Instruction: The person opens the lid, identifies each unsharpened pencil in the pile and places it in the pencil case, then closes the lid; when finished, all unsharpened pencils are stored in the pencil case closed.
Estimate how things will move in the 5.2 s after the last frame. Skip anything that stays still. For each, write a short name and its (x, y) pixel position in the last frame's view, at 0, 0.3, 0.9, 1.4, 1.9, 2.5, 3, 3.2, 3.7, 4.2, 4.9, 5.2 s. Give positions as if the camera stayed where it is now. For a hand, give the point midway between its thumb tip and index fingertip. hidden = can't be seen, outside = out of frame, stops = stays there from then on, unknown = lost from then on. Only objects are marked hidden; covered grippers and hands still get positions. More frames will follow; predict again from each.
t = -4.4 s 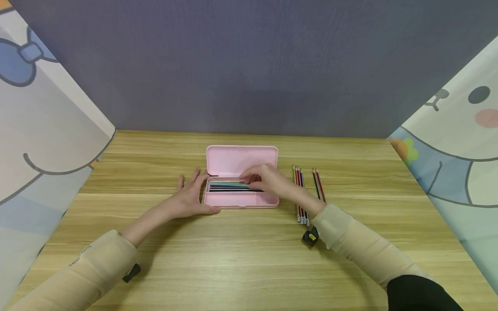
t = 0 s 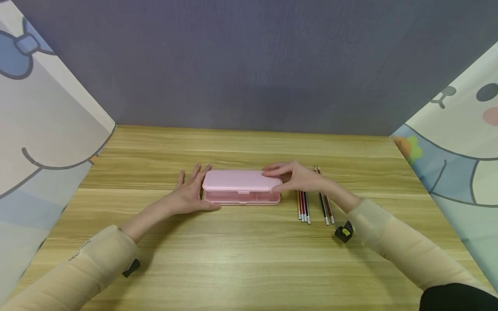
left hand: (211, 187) (211, 187) (211, 188) (215, 189) (221, 192) stops
right hand: (267, 185) (266, 189) (263, 194) stops

